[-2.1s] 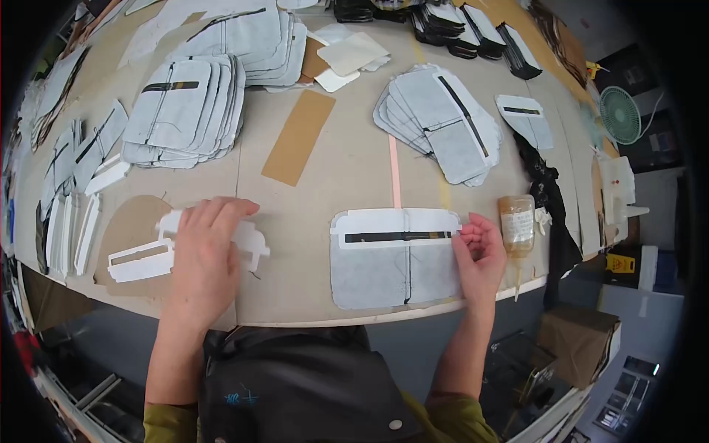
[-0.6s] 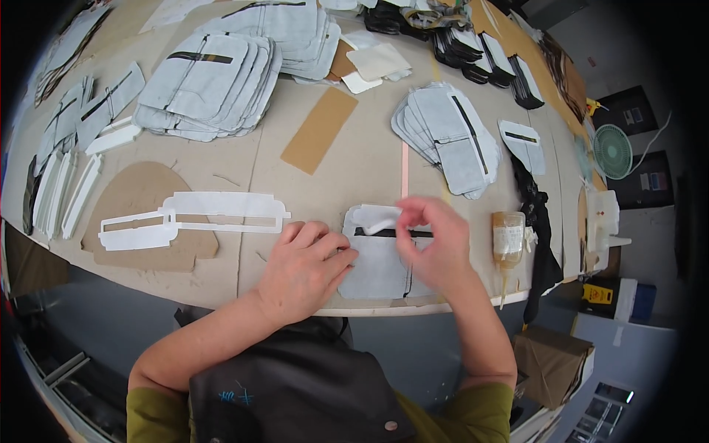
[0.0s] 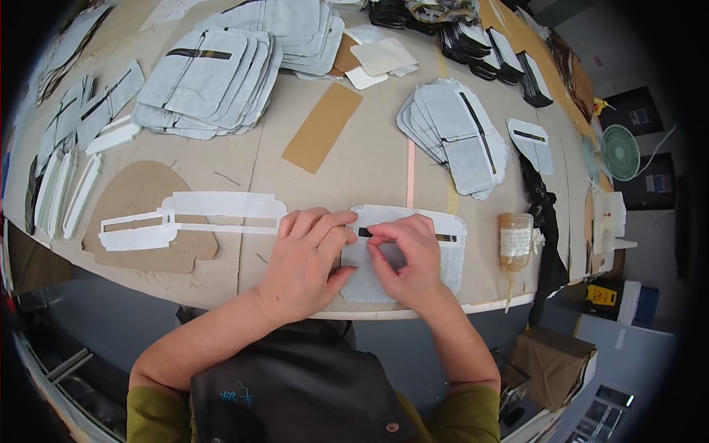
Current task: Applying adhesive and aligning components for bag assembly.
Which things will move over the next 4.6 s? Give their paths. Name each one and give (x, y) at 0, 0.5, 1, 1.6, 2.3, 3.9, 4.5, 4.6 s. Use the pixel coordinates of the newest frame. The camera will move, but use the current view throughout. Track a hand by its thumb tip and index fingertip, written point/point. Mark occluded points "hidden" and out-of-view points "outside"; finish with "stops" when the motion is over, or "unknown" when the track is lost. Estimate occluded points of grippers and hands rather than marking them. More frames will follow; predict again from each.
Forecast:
left hand: (345, 270)/(354, 240) (343, 269)/(361, 218) (345, 268)/(359, 213) (343, 271)/(355, 214) (341, 239)/(359, 209) (376, 275)/(408, 263) (423, 250)/(428, 245) (424, 249)/(429, 243)
right hand: (376, 248)/(374, 232) (377, 249)/(373, 233) (373, 239)/(368, 215) (370, 247)/(368, 224) (377, 245)/(379, 214) (446, 257)/(463, 240) (448, 250)/(469, 227) (448, 250)/(468, 227)

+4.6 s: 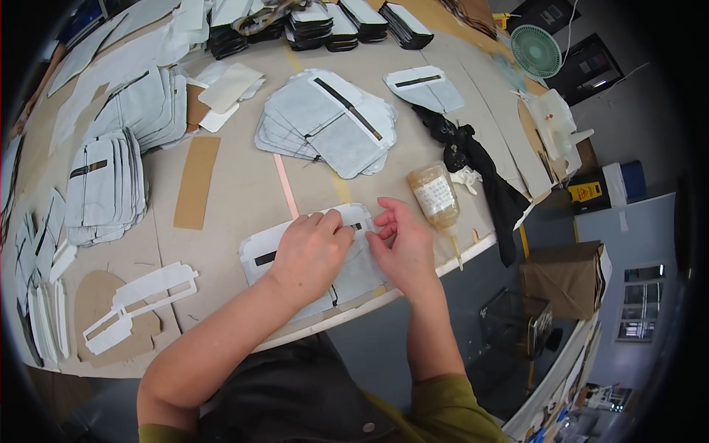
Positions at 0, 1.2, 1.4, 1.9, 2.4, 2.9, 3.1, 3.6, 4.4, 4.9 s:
white slotted reinforcement strip: (308, 230) (301, 230) (302, 230) (324, 222) (324, 222) (313, 226) (316, 225) (310, 228) stops
left hand: (342, 247)/(344, 239) (344, 231)/(336, 228) (344, 232)/(336, 230) (289, 234)/(298, 230) (333, 238)/(326, 232) (313, 251)/(324, 231) (312, 249)/(315, 229) (317, 258)/(330, 241) stops
right hand: (371, 236)/(381, 204) (360, 225)/(374, 193) (364, 224)/(379, 195) (370, 221)/(368, 212) (373, 238)/(377, 212) (348, 238)/(357, 212) (353, 237)/(360, 212) (353, 241)/(361, 208) (366, 232)/(375, 204) (367, 236)/(373, 206)

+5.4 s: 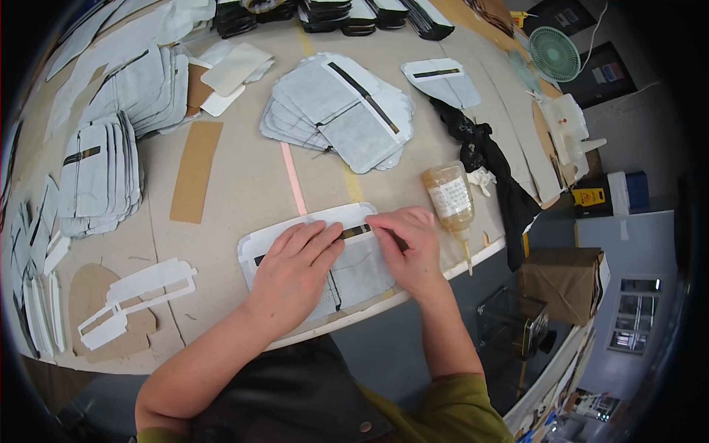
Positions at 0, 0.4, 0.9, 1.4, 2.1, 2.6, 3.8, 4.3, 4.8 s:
grey fabric panel with slot: (323, 262) (321, 264) (324, 264) (322, 266) (321, 266) (314, 262) (307, 261) (296, 286) (292, 294)
white slotted reinforcement strip: (312, 224) (310, 227) (311, 233) (310, 232) (310, 233) (298, 229) (289, 226) (288, 251) (284, 261)
left hand: (318, 267)/(337, 246) (319, 279)/(333, 247) (321, 305)/(324, 267) (323, 304)/(328, 266) (321, 304)/(327, 267) (303, 287)/(308, 251) (265, 270)/(267, 240) (262, 304)/(277, 276) (259, 323)/(268, 296)
right hand: (381, 230)/(372, 221) (374, 234)/(371, 221) (377, 233)/(376, 225) (338, 249)/(337, 230) (333, 250)/(335, 235) (346, 239)/(347, 223) (314, 226)/(312, 206) (308, 266)/(312, 242) (303, 274)/(303, 251)

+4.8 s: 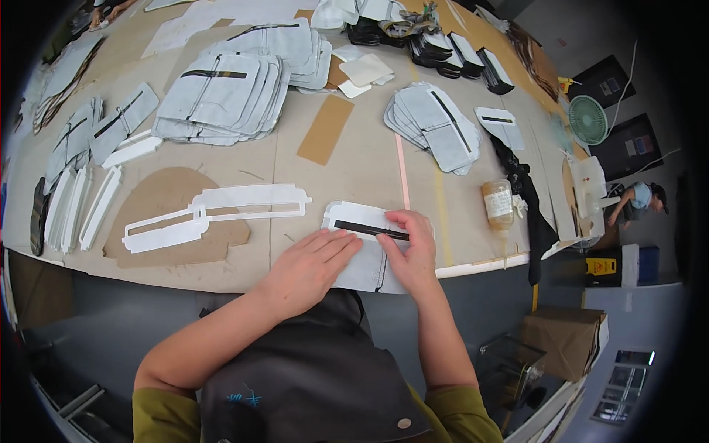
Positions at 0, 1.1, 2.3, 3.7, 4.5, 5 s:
grey fabric panel with slot: (374, 249) (375, 242) (382, 248) (391, 239) (392, 243) (413, 224)
white slotted reinforcement strip: (377, 219) (381, 212) (388, 217) (405, 211) (404, 215) (427, 199)
left hand: (338, 268)/(358, 243) (326, 233)/(347, 195) (343, 240)/(365, 198) (366, 204)/(373, 190) (391, 260)/(412, 231) (371, 220)/(364, 166)
right hand: (383, 238)/(391, 217) (390, 240)/(398, 223) (423, 235)/(431, 214) (430, 225)/(433, 210) (424, 238)/(430, 216) (445, 240)/(454, 209)

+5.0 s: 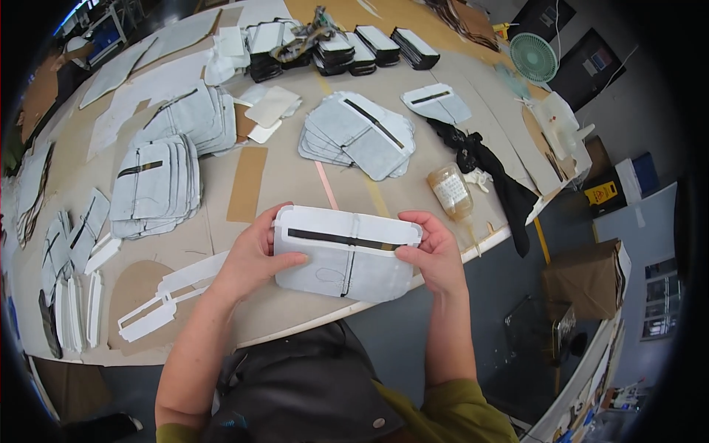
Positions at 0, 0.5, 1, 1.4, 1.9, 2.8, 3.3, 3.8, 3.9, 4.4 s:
grey fabric panel with slot: (346, 255) (343, 250) (342, 247) (329, 231) (354, 134) stops
white slotted reinforcement strip: (349, 227) (347, 223) (345, 219) (328, 197) (366, 114) stops
white slotted reinforcement strip: (196, 275) (196, 275) (196, 275) (196, 275) (197, 278) (238, 274) (229, 280) stops
left hand: (309, 261)/(292, 207) (307, 258)/(305, 217) (304, 254)/(303, 217) (288, 233)/(283, 204) (235, 287)/(234, 263) (220, 266)/(213, 236) (191, 198)/(173, 168) (174, 193)/(166, 166) (168, 193)/(156, 167) (176, 199)/(171, 165)
right hand: (396, 253)/(398, 216) (403, 237)/(399, 215) (400, 232)/(396, 211) (377, 203)/(379, 183) (400, 142)/(412, 120) (288, 259)/(283, 245) (296, 244)/(294, 229) stops

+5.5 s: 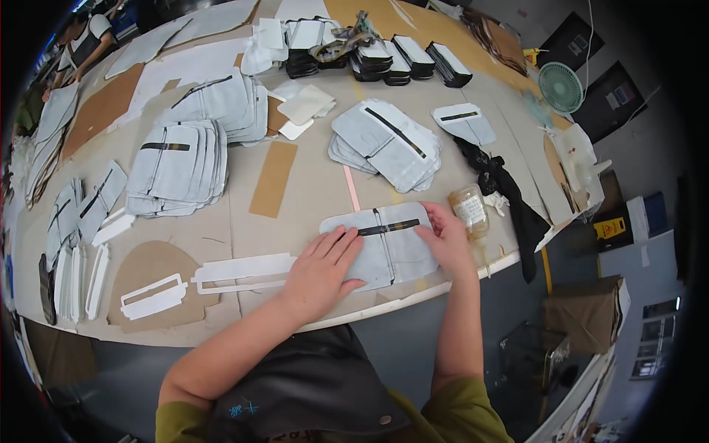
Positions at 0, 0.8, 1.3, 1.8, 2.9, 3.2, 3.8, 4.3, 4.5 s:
white slotted reinforcement strip: (246, 271) (246, 271) (246, 271) (246, 271) (241, 271) (227, 274) (234, 264) (245, 239) (283, 234)
grey fabric panel with slot: (379, 246) (368, 255) (368, 253) (368, 254) (363, 258) stops
glue bottle: (470, 213) (470, 213) (470, 213) (470, 213) (470, 213) (455, 213) (406, 172) (358, 236) hidden
left hand: (357, 279)/(357, 239) (343, 282)/(342, 236) (368, 282)/(369, 240) (367, 291)/(357, 242) (266, 327)/(269, 314) (258, 319)/(258, 310) (266, 308)/(271, 284) (292, 275)/(296, 257) (270, 273)/(269, 239)
right hand: (417, 232)/(417, 205) (378, 248)/(374, 223) (381, 246)/(380, 221) (381, 245)/(379, 226) (497, 210)/(512, 190) (466, 220)/(479, 196) (452, 184)/(466, 144) (419, 220)/(435, 157) (280, 249)/(269, 214)

